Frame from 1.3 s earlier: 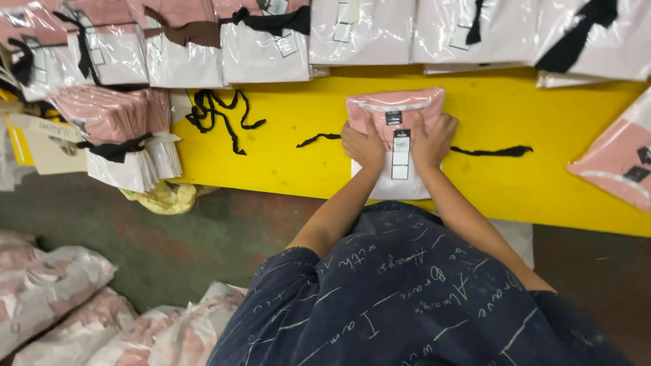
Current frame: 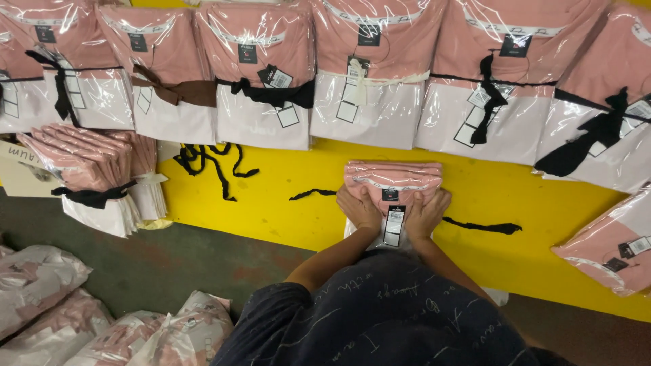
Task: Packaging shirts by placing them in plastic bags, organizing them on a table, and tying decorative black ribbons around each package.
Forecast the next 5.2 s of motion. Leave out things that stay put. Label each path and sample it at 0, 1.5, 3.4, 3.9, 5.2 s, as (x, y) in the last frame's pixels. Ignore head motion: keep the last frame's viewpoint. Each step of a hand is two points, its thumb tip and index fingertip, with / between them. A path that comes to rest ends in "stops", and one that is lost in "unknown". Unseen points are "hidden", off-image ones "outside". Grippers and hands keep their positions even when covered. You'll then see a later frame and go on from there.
stack of bagged pink and white shirts: (393, 203) (391, 248) (397, 248) (395, 258) (395, 258)
left hand: (364, 190)/(350, 184) (357, 215)/(353, 198) (414, 171)/(404, 148) (350, 234)/(350, 214) (278, 223)/(274, 230)
right hand: (419, 191)/(434, 188) (436, 228)/(435, 201) (377, 270)/(380, 250) (454, 258)/(451, 241) (492, 234)/(488, 228)

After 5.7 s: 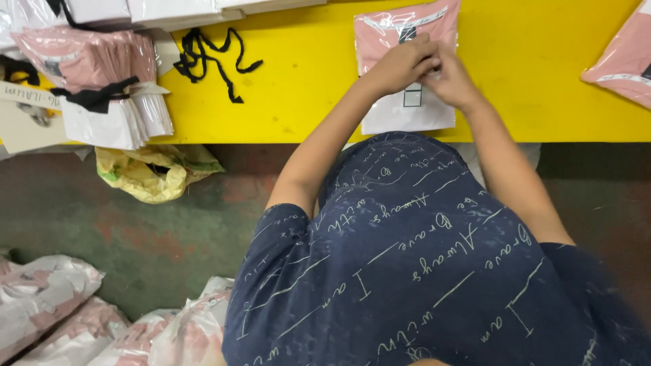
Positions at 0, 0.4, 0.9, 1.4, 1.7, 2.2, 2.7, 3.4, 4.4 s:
black ribbon: (427, 69) (425, 61) (417, 63) (414, 77) (413, 71) (418, 87) (425, 81) (420, 83) (444, 71)
left hand: (434, 60)/(433, 62) (416, 63)/(412, 67) (410, 69)/(421, 50) (379, 78)/(376, 78) (373, 69)/(384, 45) (398, 84)/(385, 91) (407, 82)/(399, 85) (411, 79)/(403, 86) (452, 67)/(448, 73)
right hand: (416, 70)/(419, 51) (438, 58)/(423, 71) (421, 75)/(420, 78) (446, 76)/(445, 60) (482, 37)/(465, 49) (448, 89)/(444, 83) (446, 87)/(440, 81) (426, 75)/(423, 75) (445, 78)/(444, 66)

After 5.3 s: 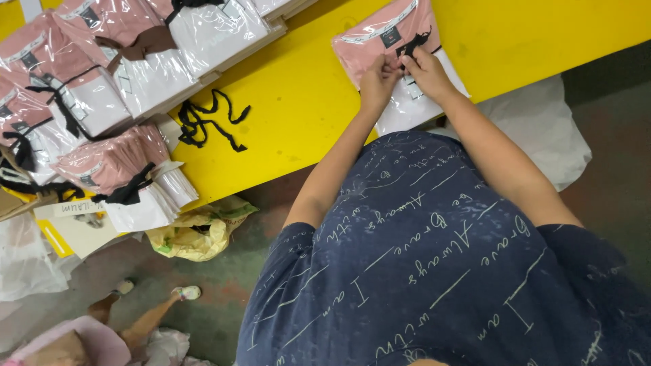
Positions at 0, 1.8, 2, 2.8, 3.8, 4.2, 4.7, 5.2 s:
stack of bagged pink and white shirts: (402, 63) (402, 63) (344, 82) (391, 55) outside outside outside (329, 49)
black ribbon: (405, 51) (387, 61) (371, 63) (406, 43) (403, 52) (392, 50) (382, 40) (347, 75)
left hand: (401, 71)/(397, 66) (342, 66)/(341, 61) (330, 62)/(320, 60) (480, 207)/(538, 159) (337, 44)/(322, 43) (340, 26)/(306, 18) (329, 13)/outside (343, 78)/(320, 69)
right hand: (403, 57)/(403, 64) (406, 48)/(413, 52) (404, 16)/(406, 16) outside (429, 22)/outside (430, 1)/outside outside (374, 32)/outside

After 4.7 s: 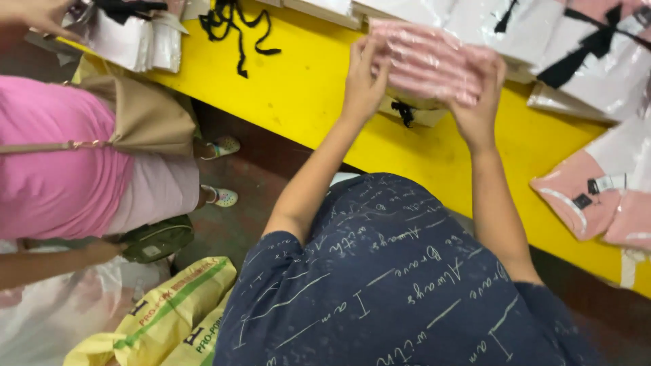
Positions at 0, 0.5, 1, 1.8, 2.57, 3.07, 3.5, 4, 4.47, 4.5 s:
stack of bagged pink and white shirts: (425, 71) (393, 79) (289, 74) (205, 39) (230, 44) stops
black ribbon: (404, 112) (364, 110) (281, 86) (197, 45) (222, 45) stops
black ribbon: (240, 33) (240, 33) (240, 33) (240, 33) (392, 108) (478, 151) (449, 151) (442, 148) (436, 141) (435, 140)
bagged pink and white shirt: (635, 208) (635, 208) (635, 208) (635, 208) (635, 208) (635, 208) (635, 208) outside (618, 183) (614, 179)
left hand: (390, 62)/(389, 45) (359, 109)/(350, 89) (238, 93)/(243, 106) (256, 68)/(242, 48) (477, 160)/(490, 160) (447, 165)/(451, 157) (386, 116)/(381, 121) (365, 118)/(361, 111) (367, 122)/(372, 106) (366, 121)/(370, 105)
right hand: (440, 88)/(470, 60) (404, 102)/(419, 80) (327, 64)/(322, 75) (388, 183)/(389, 180) (449, 153)/(435, 155) (534, 142)/(506, 149) (524, 176)/(514, 178) (640, 222)/(633, 227) unknown

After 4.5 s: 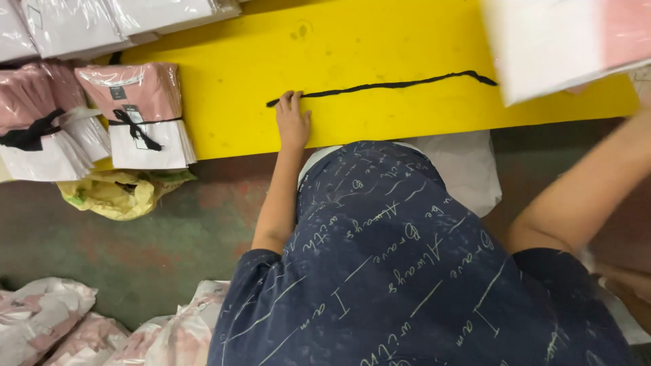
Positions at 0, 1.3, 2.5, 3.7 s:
black ribbon: (382, 86) (319, 78) stops
bagged pink and white shirt: (575, 43) (380, 76) (380, 76) hidden
bagged pink and white shirt: (553, 43) (586, 44) (539, 71) (384, 79)
left hand: (306, 108)/(300, 92) (355, 125)/(342, 88) (365, 114)/(372, 70) (350, 102)/(343, 94)
right hand: outside (632, 42)/outside (537, 83)/(555, 66) (418, 73)/(433, 52)

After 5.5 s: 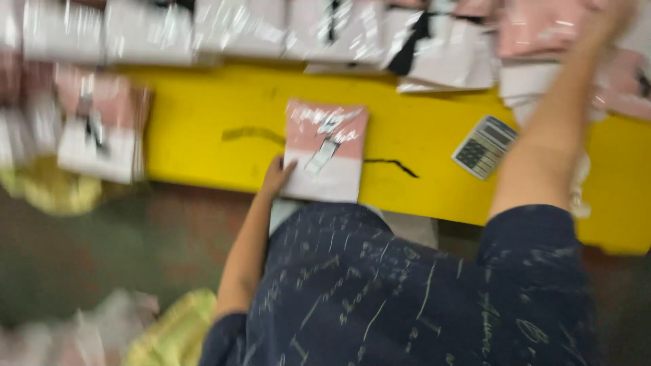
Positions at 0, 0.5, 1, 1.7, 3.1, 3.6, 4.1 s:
bagged pink and white shirt: hidden hidden hidden (350, 137) (295, 153) stops
left hand: (296, 160)/(288, 162) (297, 158)/(289, 159) (265, 128)/(271, 127) (311, 137)/(311, 122) (225, 170)/(213, 163) (232, 170)/(216, 158) (275, 171)/(263, 124)

